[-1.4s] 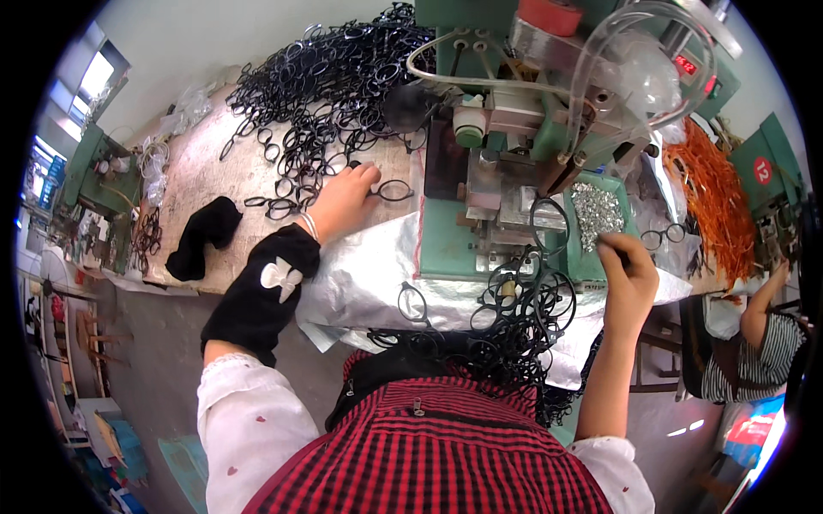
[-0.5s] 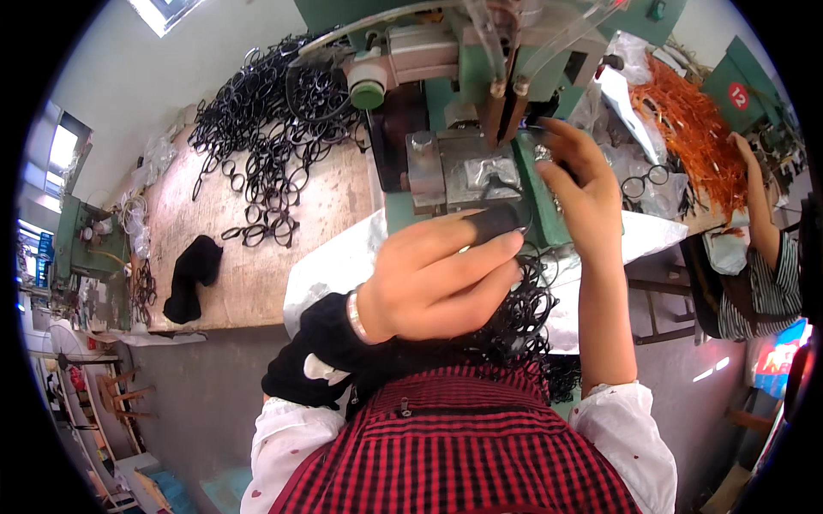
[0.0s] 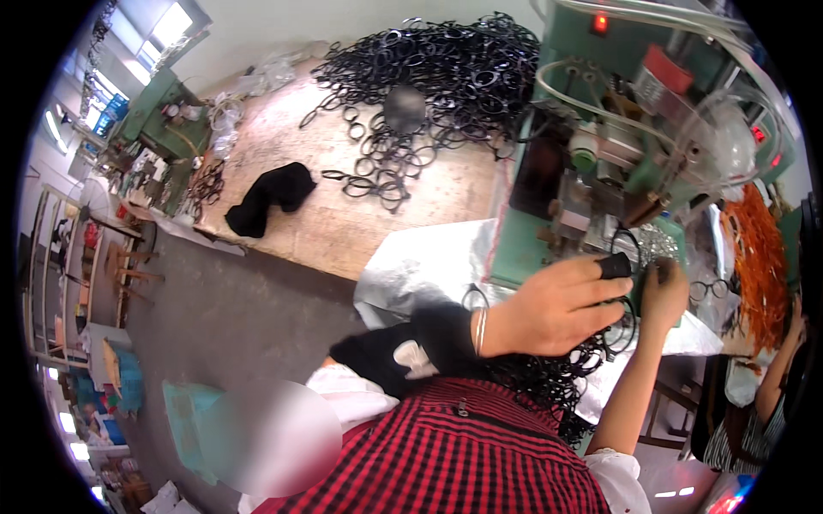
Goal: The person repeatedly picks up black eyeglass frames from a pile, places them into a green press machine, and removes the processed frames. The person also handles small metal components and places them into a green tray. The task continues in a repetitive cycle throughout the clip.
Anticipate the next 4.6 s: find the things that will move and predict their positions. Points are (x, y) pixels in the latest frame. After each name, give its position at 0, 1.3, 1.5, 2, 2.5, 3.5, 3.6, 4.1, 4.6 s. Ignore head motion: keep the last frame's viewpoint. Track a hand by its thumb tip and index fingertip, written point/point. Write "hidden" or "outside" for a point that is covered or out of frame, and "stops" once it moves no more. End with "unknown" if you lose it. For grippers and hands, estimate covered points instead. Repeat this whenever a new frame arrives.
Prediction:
black eyeglass frame: (624, 289) (603, 281) (603, 281) hidden hidden hidden hidden hidden hidden
black eyeglass frame: hidden (441, 130) (456, 184) (571, 205) (620, 289) (616, 285) (616, 285) (616, 285) hidden
black eyeglass frame: hidden hidden hidden hidden hidden (403, 152) (403, 166) (482, 175) (621, 287)
left hand: (597, 322)/(618, 310) (455, 141)/(452, 144) (457, 181)/(455, 173) (596, 228)/(617, 210) (602, 305)/(612, 302) (412, 154)/(394, 149) (415, 169)/(395, 160) (476, 174)/(473, 164) (596, 288)/(606, 283)
right hand: (656, 269)/(662, 264) (639, 235)/(653, 212) (624, 229)/(644, 204) (637, 253)/(655, 208) (655, 284)/(665, 278) (667, 292)/(670, 285) (670, 306)/(673, 298) (631, 226)/(651, 202) (652, 251)/(669, 212)

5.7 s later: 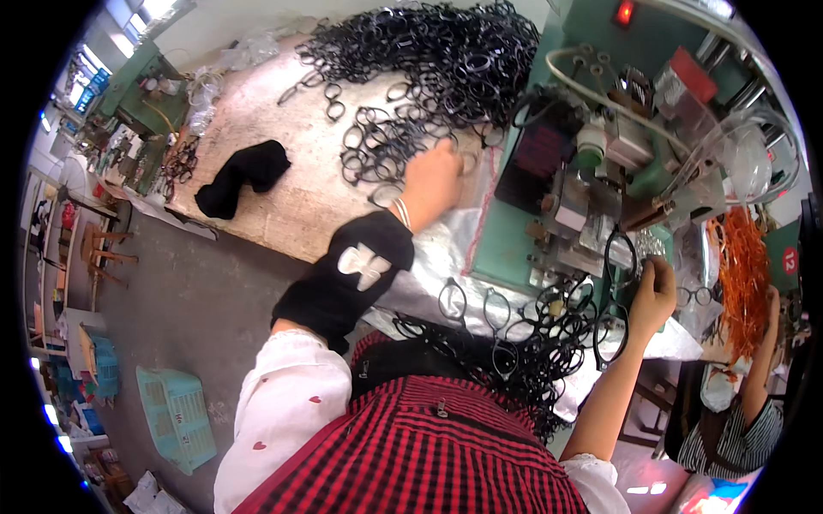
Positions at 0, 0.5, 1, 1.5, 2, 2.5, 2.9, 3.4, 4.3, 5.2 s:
black eyeglass frame: hidden (372, 168) (412, 162) (544, 329) (593, 292) (571, 282) (594, 292) (583, 297) hidden hidden
black eyeglass frame: hidden hidden hidden (328, 149) (328, 149) (328, 149) (328, 149) (325, 124) (583, 132) (614, 295)
left hand: (458, 173)/(455, 171) (384, 156)/(383, 156) (416, 154)/(429, 152) (577, 296)/(585, 304) (598, 308)/(602, 309) (589, 311)/(603, 312) (570, 317)/(588, 308) (317, 135)/(314, 134) (582, 135)/(586, 119) (615, 275)/(619, 307)
right hand: (651, 266)/(653, 260) (649, 303)/(654, 293) (626, 231)/(650, 204) (651, 250)/(661, 228) (637, 281)/(643, 278) (677, 266)/(679, 264) (639, 270)/(646, 270) (649, 276)/(652, 272) (628, 229)/(651, 198) (665, 280)/(679, 263)

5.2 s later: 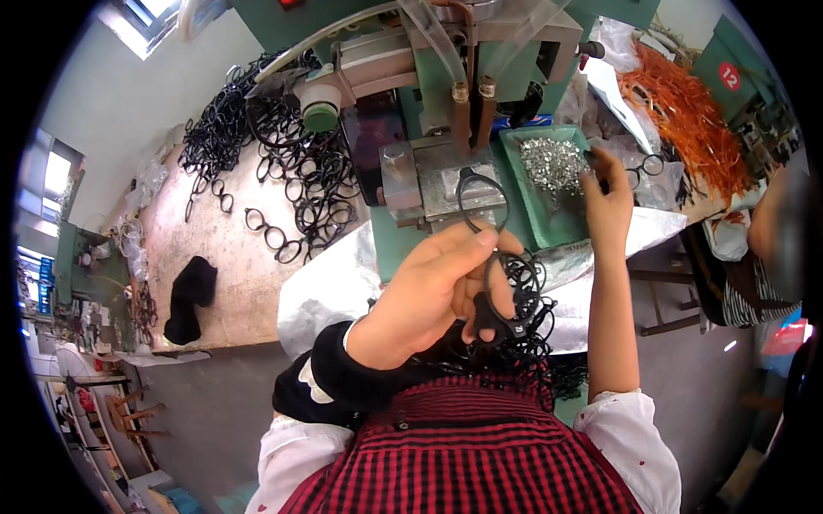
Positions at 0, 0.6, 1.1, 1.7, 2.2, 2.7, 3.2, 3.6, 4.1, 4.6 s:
black eyeglass frame: (265, 229) (265, 229) (263, 227) (298, 188) (299, 131) (489, 242) (484, 247) (484, 247) (484, 247) hidden
black eyeglass frame: hidden hidden hidden hidden hidden hidden hidden hidden (315, 198) (213, 322)
left hand: (478, 224)/(512, 248) (382, 201)/(323, 166) (260, 210)/(252, 216) (294, 182)/(296, 184) (281, 150)/(280, 121) (484, 268)/(487, 266) (377, 326)/(364, 297) (303, 155)/(261, 135) (319, 200)/(313, 192) (243, 324)/(225, 294)
right hand: (581, 178)/(587, 152) (559, 186)/(559, 183) (542, 169)/(542, 159) (491, 163)/(503, 128) (475, 170)/(489, 121) (561, 206)/(568, 189) (565, 167)/(565, 161) (575, 166)/(573, 162) (507, 162)/(504, 149) (723, 249)/(722, 262)

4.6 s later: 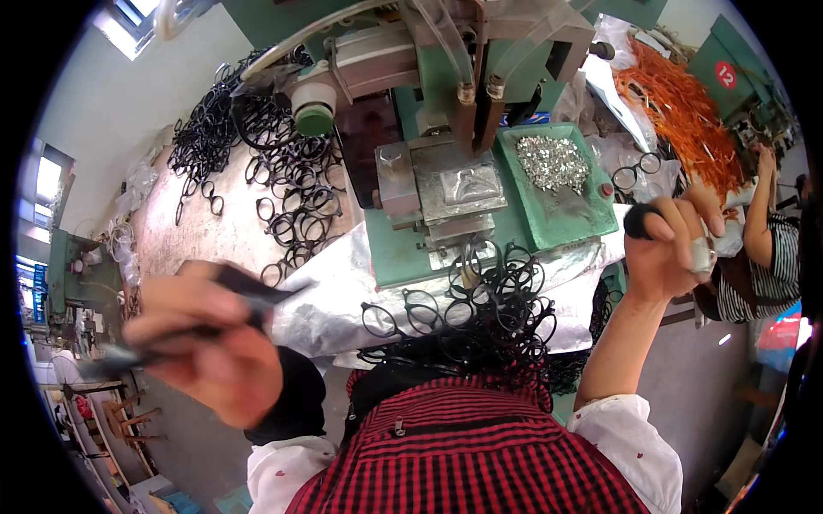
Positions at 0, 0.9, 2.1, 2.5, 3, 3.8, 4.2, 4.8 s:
black eyeglass frame: (206, 330) (283, 203) (490, 240) (514, 236) (514, 236) hidden hidden hidden
black eyeglass frame: hidden hidden hidden hidden (330, 190) (252, 150) (486, 231) (531, 231)
left hand: (239, 337)/(219, 305) (264, 224)/(256, 198) (453, 293)/(465, 283) (335, 265)/(335, 246) (315, 192)/(322, 183) (249, 167)/(238, 140) (486, 263)/(489, 267) (375, 205)/(323, 171)
right hand: (730, 258)/(728, 271) (540, 193)/(542, 179) (556, 158)/(559, 151) (540, 158)/(542, 152) (562, 159)/(560, 149) (479, 167)/(495, 115) (557, 181)/(559, 167) (562, 171)/(563, 167)

